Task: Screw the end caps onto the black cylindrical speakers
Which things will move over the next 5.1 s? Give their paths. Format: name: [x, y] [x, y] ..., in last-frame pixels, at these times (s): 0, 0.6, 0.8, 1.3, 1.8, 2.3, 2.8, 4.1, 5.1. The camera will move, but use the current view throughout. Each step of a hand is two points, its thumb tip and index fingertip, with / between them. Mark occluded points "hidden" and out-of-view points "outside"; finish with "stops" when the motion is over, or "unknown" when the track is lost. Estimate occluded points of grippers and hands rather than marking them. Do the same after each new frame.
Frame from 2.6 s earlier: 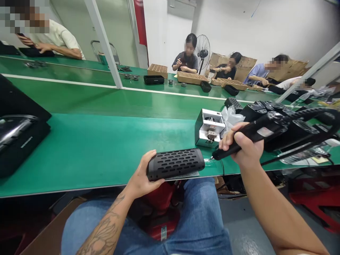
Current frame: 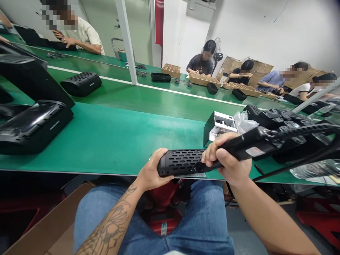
black electric screwdriver: [239, 149] [217, 147] [216, 147] [246, 132] [244, 127] [224, 148] [187, 144] [248, 120] [258, 150]
left hand: [171, 175]/[168, 150] [172, 176]/[168, 150] [173, 176]/[168, 150] [172, 175]/[168, 151] [171, 175]/[167, 150] [173, 177]/[168, 150] [175, 178]/[169, 150] [185, 210]/[183, 192] [199, 173]/[195, 149]
right hand: [217, 149]/[220, 145] [196, 148]/[202, 148] [195, 149]/[201, 149] [225, 128]/[228, 129] [234, 120]/[238, 123] [199, 151]/[204, 146] [161, 151]/[170, 148] [235, 113]/[237, 117] [236, 149]/[239, 147]

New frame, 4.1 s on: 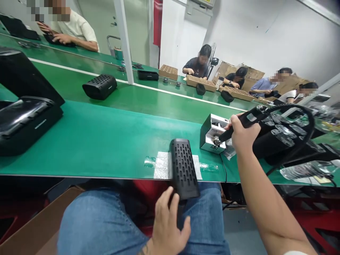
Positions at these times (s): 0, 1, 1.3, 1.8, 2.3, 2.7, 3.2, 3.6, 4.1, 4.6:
black electric screwdriver: [242, 123] [252, 152] [242, 151] [237, 147] [235, 146] [235, 150] [245, 141] [242, 130] [251, 153] [216, 148]
black cylindrical speaker: [184, 169] [179, 162] stops
left hand: [181, 214]/[179, 195] [195, 175]/[191, 151] [197, 175]/[192, 151] [196, 175]/[191, 151] [196, 175]/[191, 151] [196, 174]/[191, 150] [196, 174]/[191, 151] [200, 169]/[193, 152] [184, 151]/[177, 153] [185, 152]/[177, 157]
right hand: [231, 116]/[233, 120] [232, 152]/[235, 149] [222, 150]/[226, 150] [214, 149]/[221, 149] [215, 152]/[220, 149] [215, 158]/[220, 155] [232, 140]/[234, 140] [232, 122]/[236, 127] [231, 151]/[231, 147] [192, 150]/[200, 149]

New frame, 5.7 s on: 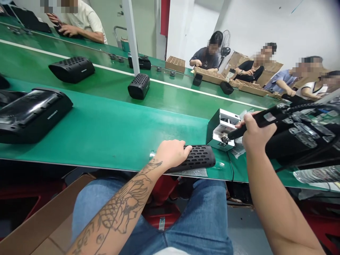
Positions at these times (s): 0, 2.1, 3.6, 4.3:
black electric screwdriver: [255, 123] [201, 141] [191, 135] hidden
black cylindrical speaker: [189, 158] hidden [202, 101] [202, 101]
black cylindrical speaker: [139, 86] [139, 86] [158, 89] [180, 144]
right hand: [243, 115]/[249, 118] [169, 163]/[179, 152] [189, 134]/[184, 138] unknown

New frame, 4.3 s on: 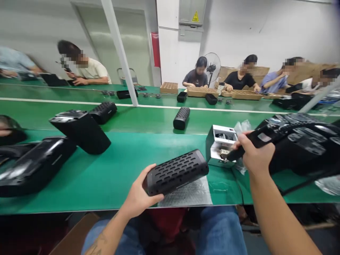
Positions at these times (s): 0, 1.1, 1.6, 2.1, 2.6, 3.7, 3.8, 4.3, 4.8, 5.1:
black electric screwdriver: hidden [252, 180] [246, 176] [249, 178] [248, 146] [212, 178] [212, 178] [212, 176] [244, 139] [245, 144]
black cylindrical speaker: [176, 172] [183, 196] [182, 197] [183, 196] [185, 194] [164, 209] [164, 209] [167, 206] [177, 198] [177, 199]
left hand: [161, 192]/[155, 166] [171, 205]/[166, 173] stops

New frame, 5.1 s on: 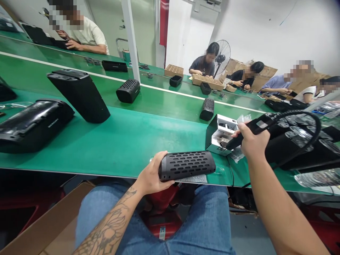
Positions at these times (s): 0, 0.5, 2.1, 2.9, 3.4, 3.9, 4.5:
black electric screwdriver: [249, 131] [215, 154] [252, 127] [269, 157] [249, 152] [250, 155] [253, 153]
black cylindrical speaker: [188, 165] [181, 165] [192, 171] [185, 161] stops
left hand: [171, 179]/[168, 152] [173, 181]/[169, 152] [188, 218]/[191, 197] [201, 175]/[198, 148] stops
right hand: [238, 123]/[242, 126] [184, 161]/[191, 153] [240, 119]/[244, 123] [244, 153]/[250, 151] [225, 151]/[232, 153] [227, 159]/[232, 156] [238, 152]/[240, 152]

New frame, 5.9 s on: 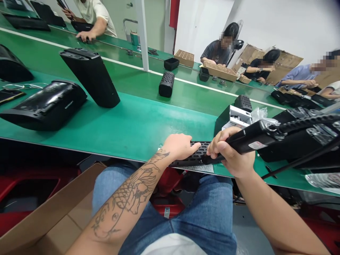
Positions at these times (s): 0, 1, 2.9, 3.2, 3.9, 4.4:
black electric screwdriver: [242, 142] [266, 121] [220, 135] [279, 114] [218, 133] [226, 133]
black cylindrical speaker: [192, 154] [195, 153] [186, 157] [193, 154] [208, 95] [209, 97]
black cylindrical speaker: [166, 84] [166, 84] [166, 84] [166, 84] [166, 84] [205, 74]
left hand: [200, 144]/[188, 146] [199, 142]/[187, 148] [188, 141]/[188, 142] [171, 171]/[180, 143] [210, 106]/[201, 94] [193, 90]/[184, 87]
right hand: [215, 141]/[221, 141] [255, 111]/[259, 117] [193, 145]/[199, 141] [300, 114]/[275, 121] [220, 138]/[211, 141] [230, 140]/[217, 142]

